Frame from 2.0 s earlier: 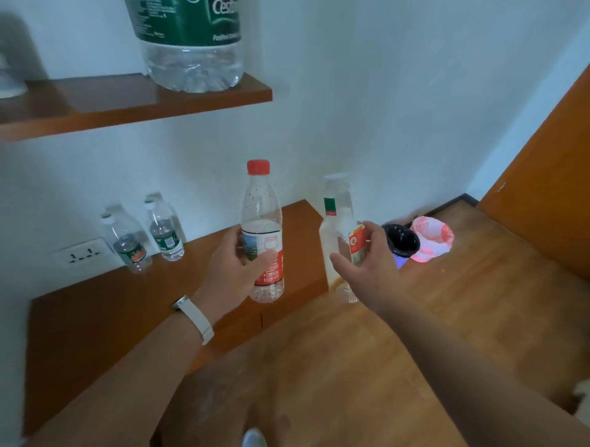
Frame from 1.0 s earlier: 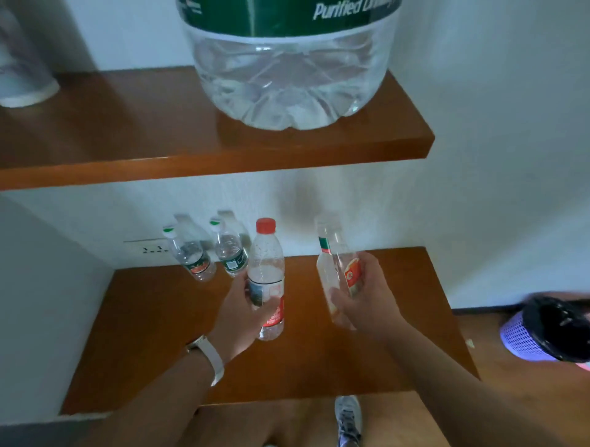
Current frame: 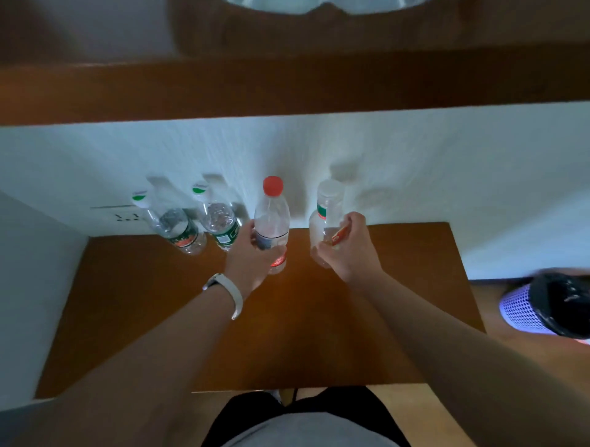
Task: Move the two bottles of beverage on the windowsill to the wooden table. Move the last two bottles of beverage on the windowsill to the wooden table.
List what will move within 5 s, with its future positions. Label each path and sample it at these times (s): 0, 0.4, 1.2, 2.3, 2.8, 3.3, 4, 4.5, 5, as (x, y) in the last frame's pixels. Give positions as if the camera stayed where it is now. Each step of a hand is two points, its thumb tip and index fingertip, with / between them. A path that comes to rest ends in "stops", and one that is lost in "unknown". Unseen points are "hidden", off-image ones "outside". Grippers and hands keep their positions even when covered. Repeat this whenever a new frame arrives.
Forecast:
white-capped clear bottle with orange label: (327, 225) (315, 216) (313, 220) (311, 220) (311, 220) (311, 220) (311, 220) hidden hidden
left hand: (285, 247)/(266, 223) (283, 237)/(264, 218) (286, 236)/(253, 214) (258, 259)/(257, 226) (290, 296)/(274, 257) outside/(177, 414) unknown
right hand: (319, 246)/(340, 225) (301, 233)/(329, 219) (304, 240)/(328, 213) (319, 247)/(330, 211) (356, 283)/(352, 239) outside/(267, 365) unknown

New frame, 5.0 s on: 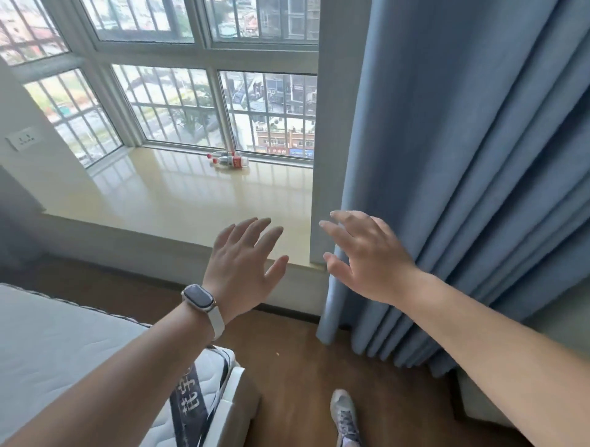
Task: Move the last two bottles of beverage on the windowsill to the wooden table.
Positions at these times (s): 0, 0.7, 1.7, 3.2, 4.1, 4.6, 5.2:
left hand: (282, 257)/(274, 232) (264, 191)/(251, 179) (153, 168)/(143, 160) (159, 102)/(154, 100) (201, 139)/(203, 141) (216, 155)/(218, 151) (221, 158)/(221, 154)
right hand: (329, 253)/(328, 227) (297, 178)/(288, 165) (183, 149)/(181, 142) (189, 99)/(192, 97) (219, 144)/(225, 140) (230, 159)/(233, 154) (230, 167)/(233, 162)

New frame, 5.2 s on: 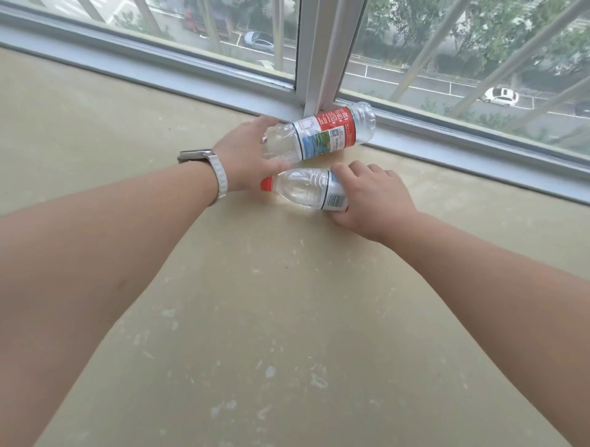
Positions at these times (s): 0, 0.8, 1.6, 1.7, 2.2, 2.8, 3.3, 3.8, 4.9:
red-capped water bottle with landscape label: (313, 135) (360, 241) hidden hidden hidden hidden hidden hidden hidden
red-capped water bottle with barcode label: (318, 189) (419, 201) hidden hidden hidden hidden hidden hidden hidden
left hand: (294, 162)/(281, 122) (323, 257)/(311, 199) unknown
right hand: (331, 208)/(339, 173) (388, 250)/(422, 202) unknown

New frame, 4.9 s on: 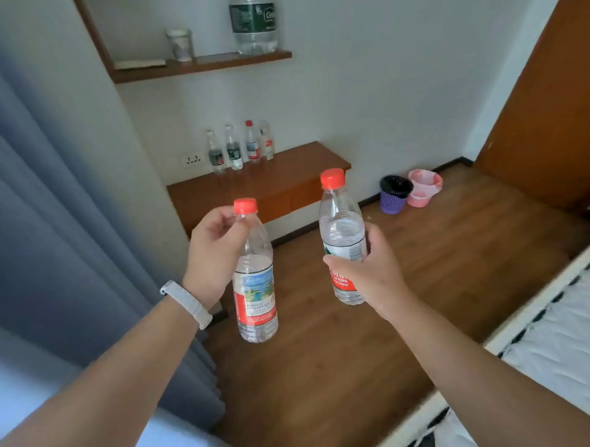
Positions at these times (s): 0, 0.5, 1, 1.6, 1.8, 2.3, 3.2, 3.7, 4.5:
red-capped water bottle with landscape label: (254, 275) (240, 216) (271, 173) (324, 132) (324, 128) (307, 108) (294, 114) (296, 115) (289, 117)
red-capped water bottle with barcode label: (343, 240) (315, 197) (326, 157) (376, 119) (376, 117) (344, 97) (316, 107) (311, 112) (300, 129)
left hand: (248, 217)/(252, 218) (241, 168)/(243, 171) (273, 138)/(273, 139) (326, 101)/(326, 100) (325, 98)/(325, 98) (306, 85)/(306, 84) (288, 99)/(287, 102) (290, 102)/(284, 107) (286, 112)/(282, 112)
right hand: (325, 260)/(345, 228) (297, 210)/(319, 186) (312, 167)/(329, 151) (364, 128)/(376, 115) (365, 125)/(376, 113) (337, 105)/(346, 94) (312, 111)/(315, 105) (309, 117)/(310, 110) (297, 133)/(298, 128)

